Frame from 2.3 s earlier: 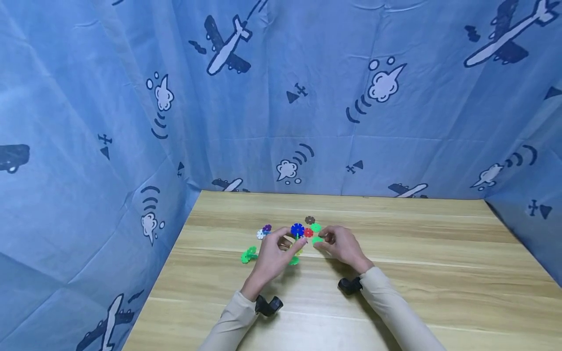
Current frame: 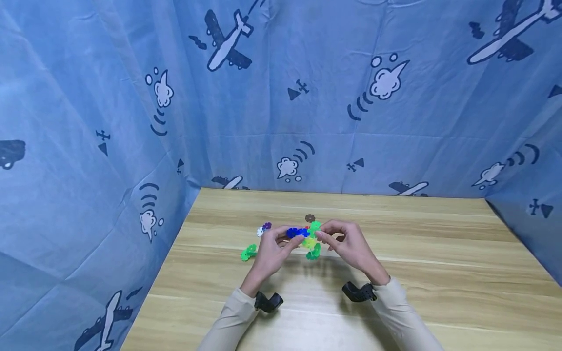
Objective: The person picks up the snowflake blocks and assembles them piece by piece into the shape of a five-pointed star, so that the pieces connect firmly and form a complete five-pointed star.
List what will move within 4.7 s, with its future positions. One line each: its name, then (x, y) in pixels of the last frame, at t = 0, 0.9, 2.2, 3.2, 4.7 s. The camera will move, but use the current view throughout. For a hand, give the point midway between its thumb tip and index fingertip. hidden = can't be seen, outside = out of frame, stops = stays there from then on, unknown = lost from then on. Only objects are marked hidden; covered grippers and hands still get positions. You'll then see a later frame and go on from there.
blue, yellow and green snowflake block assembly: (308, 242) (306, 240) (305, 244) (291, 227) (295, 231)
light green snowflake block: (313, 231) (310, 229) (305, 234) (286, 215) (290, 219)
pink, yellow and green snowflake block cluster: hidden hidden hidden (270, 242) (287, 242)
left hand: (313, 233) (311, 232) (311, 232) (292, 216) (296, 219)
right hand: (325, 235) (321, 234) (325, 225) (278, 237) (294, 244)

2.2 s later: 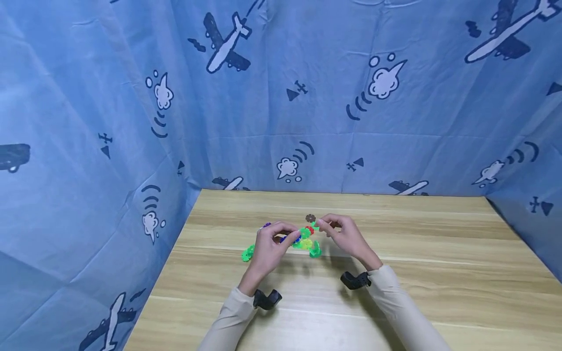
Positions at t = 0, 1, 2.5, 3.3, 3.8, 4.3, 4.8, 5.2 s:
blue, yellow and green snowflake block assembly: (305, 244) (291, 227) (294, 231) (296, 232) (298, 233) (298, 235) stops
light green snowflake block: (305, 233) (287, 215) (290, 219) (292, 219) (294, 221) (296, 223) stops
pink, yellow and green snowflake block cluster: hidden (270, 242) (287, 242) (321, 217) (316, 218) (315, 215) (312, 217) (311, 217)
left hand: (310, 232) (291, 216) (295, 219) (297, 221) (299, 221) (301, 223) (303, 224) (305, 226)
right hand: (325, 225) (278, 238) (295, 244) (323, 218) (324, 215) (322, 214) (318, 217) (317, 216)

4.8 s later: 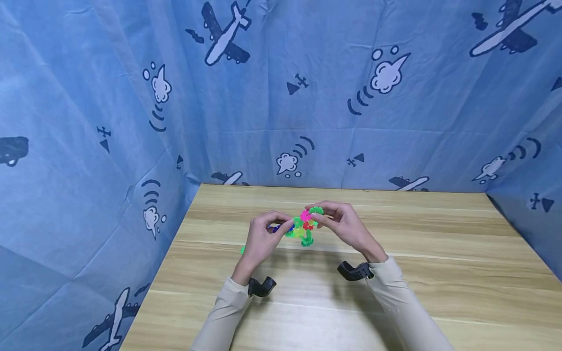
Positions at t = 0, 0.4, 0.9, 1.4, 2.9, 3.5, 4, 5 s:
pink, yellow and green snowflake block cluster: (312, 214) (311, 213) (308, 214) (308, 214) (308, 220) (302, 217) (302, 221) (295, 223)
right hand: (318, 213) (317, 213) (315, 213) (315, 213) (314, 221) (317, 220) (317, 224) (320, 225)

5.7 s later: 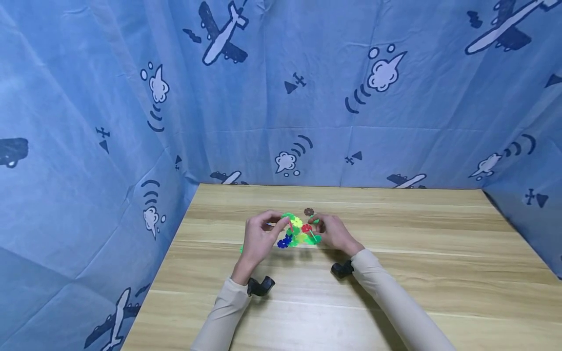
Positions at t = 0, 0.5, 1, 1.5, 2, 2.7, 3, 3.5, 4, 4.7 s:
left hand: (299, 219) (299, 219) (299, 219) (299, 219) (299, 219) (307, 225) (308, 228) (307, 225) (304, 221) (303, 222)

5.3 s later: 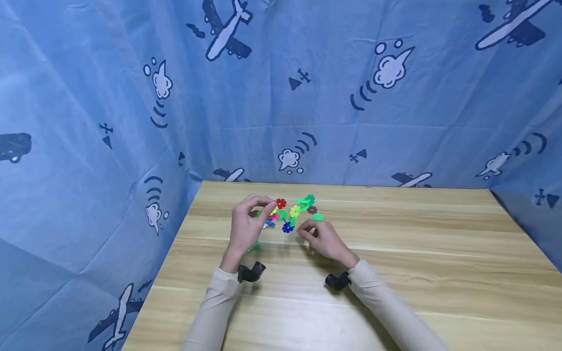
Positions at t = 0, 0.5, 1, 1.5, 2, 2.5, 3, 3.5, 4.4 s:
blue, yellow and green snowflake block assembly: (294, 212) (294, 214) (295, 212) (294, 211) (296, 213) (297, 214) (297, 214) (297, 217) (303, 223)
light green snowflake block: (283, 214) (283, 215) (284, 214) (283, 214) (283, 215) (285, 216) (285, 216) (286, 219) (291, 223)
red snowflake block: (280, 203) (282, 204) (282, 202) (280, 202) (282, 204) (283, 204) (283, 205) (284, 206) (291, 210)
green snowflake block cluster: (255, 247) (255, 247) (255, 247) (276, 237) (299, 231) (308, 222) (320, 218) (322, 213) (333, 195)
right hand: (307, 231) (269, 239) (266, 246) (287, 238) (305, 232) (311, 222) (320, 221) (330, 214) (336, 197)

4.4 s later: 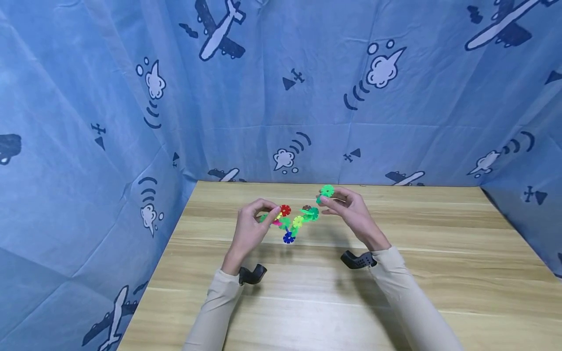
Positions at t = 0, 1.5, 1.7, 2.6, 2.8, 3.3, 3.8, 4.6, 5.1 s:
blue, yellow and green snowflake block assembly: (298, 222) (303, 230) (300, 230) (300, 232) (301, 233) (299, 237) (296, 235) stops
light green snowflake block: (285, 222) (293, 229) (291, 230) (291, 233) hidden hidden hidden hidden hidden
pink, yellow and green snowflake block cluster: (276, 219) (282, 227) (281, 228) (280, 230) (279, 228) (278, 230) (272, 229) stops
red snowflake block: (285, 210) (292, 219) (291, 220) (293, 223) (294, 224) (285, 225) (278, 224) stops
green snowflake block cluster: (325, 194) (300, 205) (298, 207) (298, 210) (299, 210) (293, 215) (288, 214) stops
left hand: (291, 209) (300, 216) (299, 217) (301, 219) (304, 218) (310, 221) (303, 220) stops
right hand: (330, 196) (305, 210) (305, 212) (312, 206) (312, 208) (307, 214) (325, 208) (325, 215) (329, 223)

